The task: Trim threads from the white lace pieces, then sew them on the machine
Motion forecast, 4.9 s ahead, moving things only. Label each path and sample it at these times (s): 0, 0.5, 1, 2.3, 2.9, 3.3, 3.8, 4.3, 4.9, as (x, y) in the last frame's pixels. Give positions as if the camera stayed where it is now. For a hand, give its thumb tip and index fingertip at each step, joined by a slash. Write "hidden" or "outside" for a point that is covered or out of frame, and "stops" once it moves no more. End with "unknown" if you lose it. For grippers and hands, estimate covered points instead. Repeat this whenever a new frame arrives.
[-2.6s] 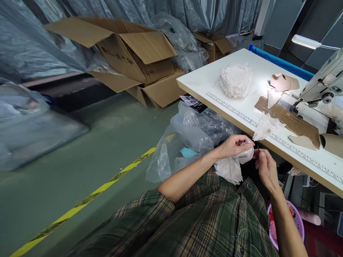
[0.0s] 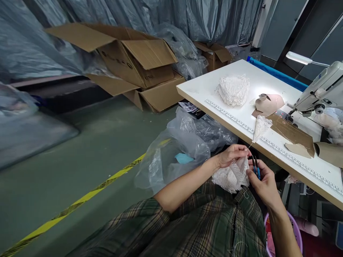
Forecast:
blue thread snips: (256, 168) (245, 149) (248, 158) (246, 167) (270, 172) (260, 158) (253, 157) (243, 144) (240, 143)
white lace piece: (241, 168) (231, 162) (228, 168) (227, 169) hidden hidden hidden hidden hidden
white lace piece: (261, 127) (261, 127) (261, 127) (261, 127) (257, 138) (236, 152) (237, 159) (229, 149) (224, 151)
large beige fabric piece: (270, 104) (270, 104) (270, 104) (270, 104) (265, 111) (258, 120) stops
left hand: (249, 151)/(250, 157) (244, 155)/(242, 155) (244, 160)/(236, 163) (241, 160)/(237, 164) (252, 152)/(242, 155) (237, 165)/(224, 167) (242, 142)/(242, 149) (241, 142)/(239, 145) (239, 144)/(236, 148)
right hand: (246, 166)/(245, 164) (249, 144)/(245, 155) (239, 156)/(237, 154) (238, 165)/(239, 172) (259, 163)/(259, 169) (250, 152)/(244, 159) (241, 156)/(239, 153) (246, 142)/(244, 155) (242, 141)/(238, 152)

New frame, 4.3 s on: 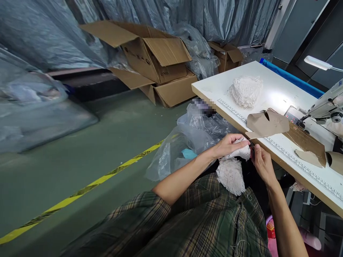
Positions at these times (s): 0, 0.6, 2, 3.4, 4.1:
blue thread snips: (252, 146) (250, 145) (256, 176) (321, 164) hidden
bundle of white lace pieces: (231, 176) (231, 176) (244, 108) (246, 84) (246, 84)
large beige fabric piece: (267, 124) (267, 124) (267, 124) (267, 124) (272, 104)
small beige fabric scrap: (308, 158) (308, 158) (308, 158) (307, 154) (300, 150)
left hand: (252, 144)/(249, 146) (250, 146)/(245, 149) (248, 105)/(243, 96) (272, 100)/(275, 94) (275, 105)/(276, 105)
right hand: (256, 144)/(252, 158) (252, 143)/(246, 154) (250, 171)/(249, 177) (310, 165)/(306, 151) (298, 159)/(290, 147)

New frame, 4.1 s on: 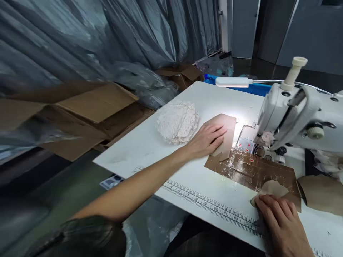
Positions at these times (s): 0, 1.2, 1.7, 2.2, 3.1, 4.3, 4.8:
large beige fabric piece: (221, 134) (228, 145) (226, 144) (232, 148) (233, 149) (227, 140) (228, 140)
left hand: (223, 137)/(227, 131) (224, 151)/(239, 147) (232, 150)/(237, 142) (234, 187)/(245, 156) (240, 178)/(244, 161) (237, 168)/(239, 150) (238, 150)/(240, 149)

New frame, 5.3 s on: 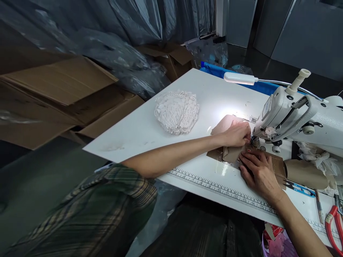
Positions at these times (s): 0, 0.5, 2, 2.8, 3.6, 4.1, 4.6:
large beige fabric piece: (230, 136) (234, 132) (247, 119) (251, 119) stops
white lace piece: hidden hidden hidden hidden (168, 103) (236, 159) (232, 151)
left hand: (246, 140)/(245, 143) (243, 139)/(246, 141) (249, 131)/(252, 127) (232, 126)/(236, 110) (166, 89)/(170, 90) (244, 148)/(248, 148) (246, 133)/(247, 134)
right hand: (241, 166)/(238, 157) (240, 164)/(243, 151) (253, 160)/(249, 151) unknown

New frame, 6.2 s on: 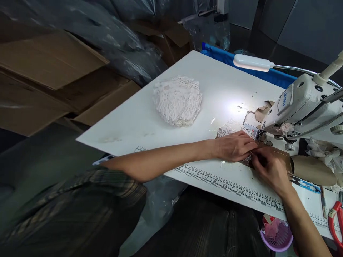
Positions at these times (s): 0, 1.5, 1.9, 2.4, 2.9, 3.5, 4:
white lace piece: (238, 143) (239, 143) (241, 143) (241, 143) (242, 142) (245, 137) (245, 135)
left hand: (251, 153)/(256, 150) (249, 152)/(246, 153) (249, 153)/(246, 154) (250, 147)/(245, 148) (249, 150)/(247, 146) (251, 144)/(253, 143) (252, 143)/(254, 141)
right hand: (256, 155)/(253, 154) (258, 153)/(250, 144) (262, 155)/(251, 147) (257, 160)/(248, 152) (256, 159)/(248, 151) (256, 157)/(250, 148) (257, 156)/(251, 147)

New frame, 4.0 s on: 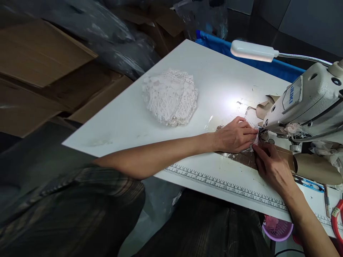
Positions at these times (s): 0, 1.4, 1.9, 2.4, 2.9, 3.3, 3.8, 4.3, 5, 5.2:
white lace piece: (246, 133) (248, 130) (247, 129) (249, 125) (251, 128) (252, 125) stops
left hand: (253, 141)/(256, 139) (254, 141)/(254, 143) (254, 142)/(255, 142) (256, 137)/(256, 136) (254, 131)/(249, 134) (252, 139)/(253, 141) stops
right hand: (258, 155)/(252, 145) (261, 153)/(253, 145) (259, 153)/(253, 142) (264, 149)/(260, 138) (270, 143)/(267, 144) (262, 148)/(256, 141) (268, 145)/(260, 137) (267, 145)/(260, 137) (272, 145)/(264, 138) (272, 146)/(263, 138)

